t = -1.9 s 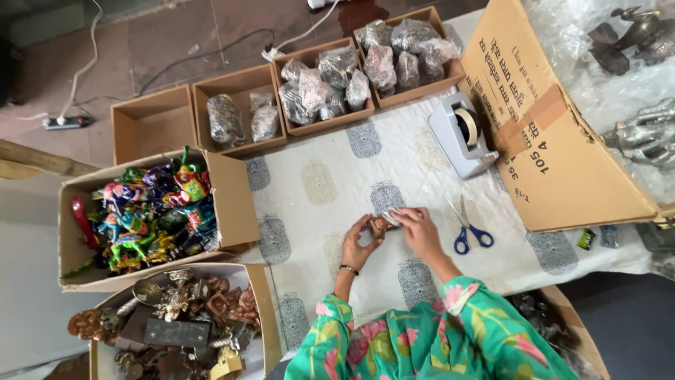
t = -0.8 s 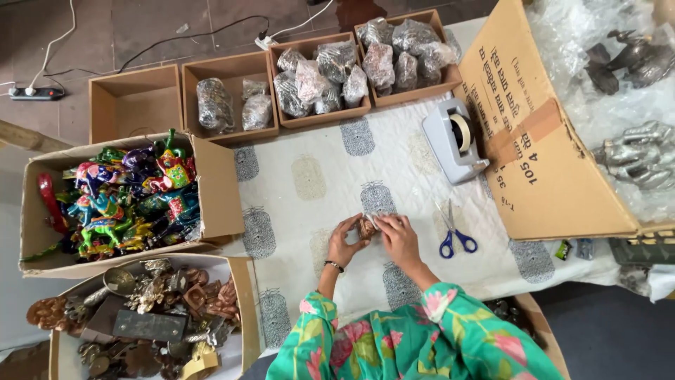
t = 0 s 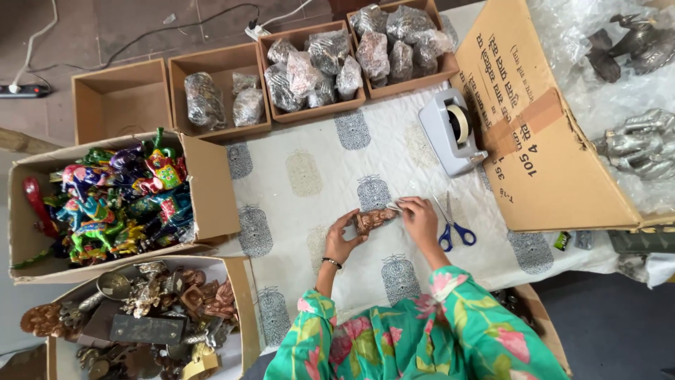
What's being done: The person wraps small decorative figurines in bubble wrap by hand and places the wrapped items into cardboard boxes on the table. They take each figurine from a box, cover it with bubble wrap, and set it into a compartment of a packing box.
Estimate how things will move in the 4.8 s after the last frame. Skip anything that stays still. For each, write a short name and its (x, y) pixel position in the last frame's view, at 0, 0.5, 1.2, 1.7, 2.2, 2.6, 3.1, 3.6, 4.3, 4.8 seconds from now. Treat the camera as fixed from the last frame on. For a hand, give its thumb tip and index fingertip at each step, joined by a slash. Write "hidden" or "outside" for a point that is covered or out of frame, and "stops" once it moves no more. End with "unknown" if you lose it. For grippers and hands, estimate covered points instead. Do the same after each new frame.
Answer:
small copper figurine: (373, 220) (375, 225) (372, 225) (372, 223) (368, 212) (363, 211) (358, 211) (358, 213) (362, 211) (361, 223)
small white wiping cloth: (394, 207) (394, 211) (397, 210) (398, 210) (382, 193) (364, 212) (365, 210) (365, 205) (371, 205) (372, 214)
left hand: (367, 239)/(358, 209) (367, 228)/(357, 220) (360, 237)/(361, 226) (362, 232)/(366, 194) (362, 234)/(355, 201) (364, 230)/(357, 197) (366, 231)/(353, 192) (367, 231)/(354, 193) (367, 231)/(353, 198) (366, 228)/(352, 210)
right hand: (403, 211)/(396, 205) (402, 215)/(398, 209) (404, 216)/(396, 209) (404, 216)/(397, 211) (393, 204)/(387, 195) (384, 225)/(368, 211) (380, 218)/(369, 208) (384, 215)/(380, 203) (380, 210)/(374, 201) (384, 210)/(381, 202)

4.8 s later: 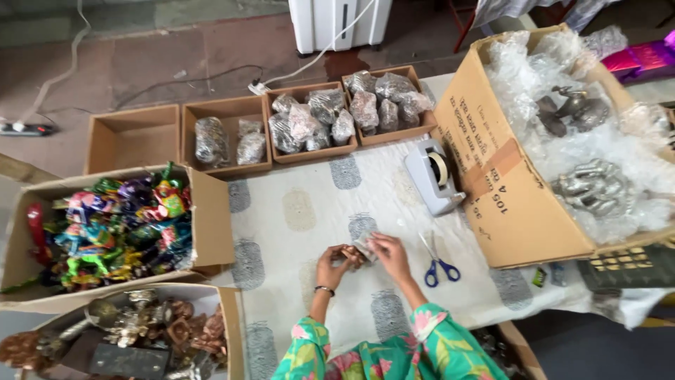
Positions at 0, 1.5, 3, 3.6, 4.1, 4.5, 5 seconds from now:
small copper figurine: (353, 256) (353, 253) (359, 267) (365, 253) (366, 250) (334, 261) (338, 261)
small white wiping cloth: (364, 247) (362, 251) (358, 253) (361, 265) (350, 266) (340, 270) (363, 269)
left hand: (358, 261)/(345, 244) (365, 270)/(345, 269) (361, 271)/(349, 259) (357, 271)/(352, 256) (340, 260)/(342, 268) (334, 259)/(338, 251) (335, 260)/(316, 248)
right hand: (375, 243)/(372, 235) (366, 249)/(363, 243) (373, 257)/(359, 252) (369, 264)/(362, 257) (363, 276)/(354, 262) (352, 269)/(349, 262) (370, 271)/(362, 269)

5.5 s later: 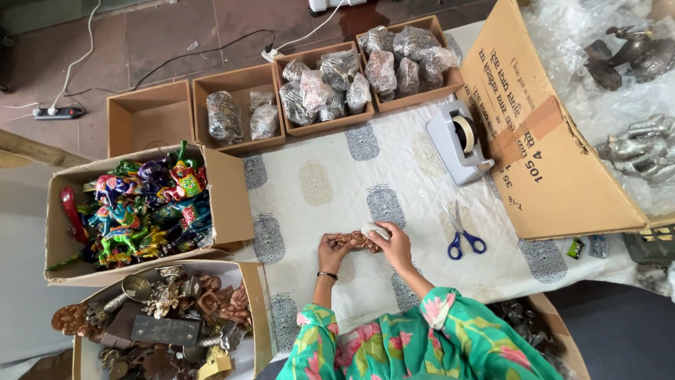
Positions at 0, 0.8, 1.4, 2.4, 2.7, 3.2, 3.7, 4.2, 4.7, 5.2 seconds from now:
small copper figurine: (355, 242) (365, 238) (379, 218) (368, 231) (373, 224) (370, 222) (371, 222) (369, 221) (369, 220) (369, 229)
small white wiping cloth: (373, 230) (384, 235) (390, 223) (388, 236) (383, 214) (387, 220) (389, 227) (378, 221) (368, 221) (368, 210)
left hand: (352, 241)/(340, 235) (357, 230)/(345, 227) (380, 224)/(385, 211) (367, 241)/(363, 244) (370, 241)/(374, 239) (360, 230)/(375, 241) stops
right hand: (370, 233)/(374, 224) (383, 229)/(386, 232) (395, 227)/(391, 223) (393, 240)/(390, 236) (396, 222)/(390, 208) (394, 233)/(385, 224) (399, 237)/(387, 226) (388, 232)/(377, 219) (377, 234)/(367, 222) (377, 222)/(368, 209)

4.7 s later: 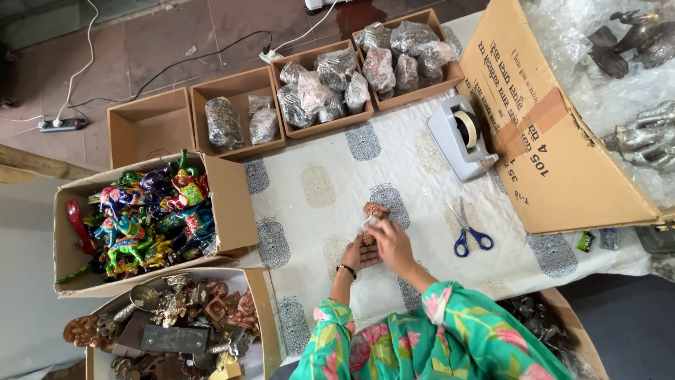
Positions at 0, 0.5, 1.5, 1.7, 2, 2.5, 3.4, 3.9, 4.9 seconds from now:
small copper figurine: (372, 220) (372, 228) (381, 211) (372, 208) (373, 209) (375, 210) (388, 205) (391, 216) (390, 212)
small white wiping cloth: (370, 222) (370, 210) (410, 231) (405, 233) (402, 226) (385, 221) (459, 195) stops
left hand: (359, 231)/(374, 241) (361, 231)/(377, 241) (368, 213)/(366, 216) (370, 209)/(374, 204) (373, 208)/(377, 203) (373, 208)/(376, 203) (390, 209)/(387, 195) (385, 203)/(389, 190) (392, 270)/(366, 234)
right hand: (380, 234)/(370, 223) (379, 222)/(369, 210) (416, 241)/(409, 231) (413, 242)/(405, 232) (410, 231)/(404, 221) (394, 231)/(384, 220) (413, 239)/(418, 218) stops

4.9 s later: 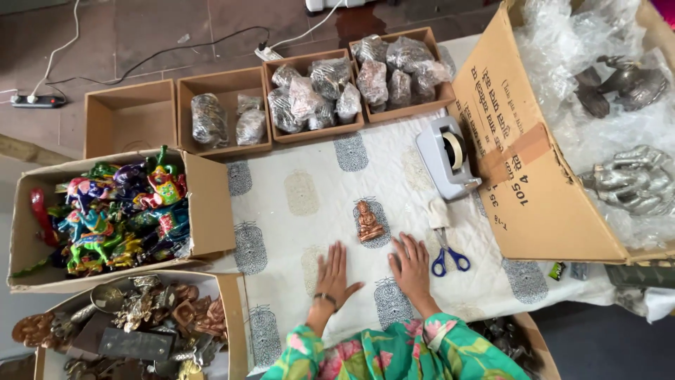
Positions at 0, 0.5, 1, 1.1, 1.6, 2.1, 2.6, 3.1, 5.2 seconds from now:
clear bubble wrap sheet: hidden hidden hidden hidden hidden hidden (571, 97) (556, 74) (622, 60)
left hand: (364, 284)/(342, 246) (311, 296)/(309, 274) (309, 257)/(331, 244) (314, 255)/(341, 245) (322, 230)/(344, 221) (306, 243)/(316, 241) stops
right hand: (390, 256)/(394, 238) (411, 248)/(411, 236) (343, 292)/(345, 280) (349, 288)/(351, 281) (443, 254)/(441, 244) outside (573, 142)/(555, 124) (552, 87)/(560, 88) (673, 62)/(668, 66)

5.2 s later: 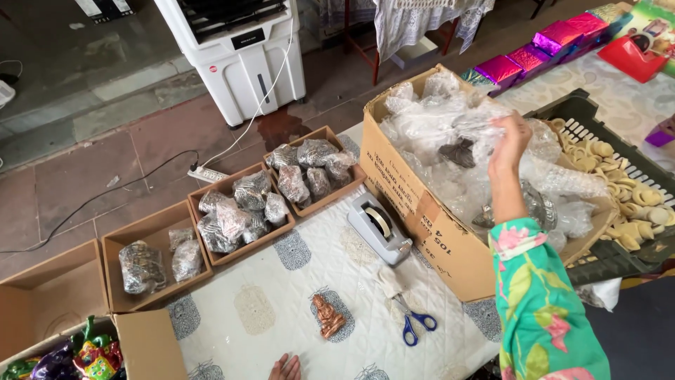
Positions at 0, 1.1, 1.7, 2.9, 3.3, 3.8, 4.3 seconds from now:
clear bubble wrap sheet: (466, 125) (436, 117) (472, 119) (421, 122) (414, 128) (473, 139) (445, 185)
right hand: (499, 120)/(497, 123) (432, 149)/(427, 142) (515, 112)/(512, 115) (406, 151)/(409, 143) (432, 122)/(431, 119) (533, 99)/(523, 95) (421, 168)/(418, 166)

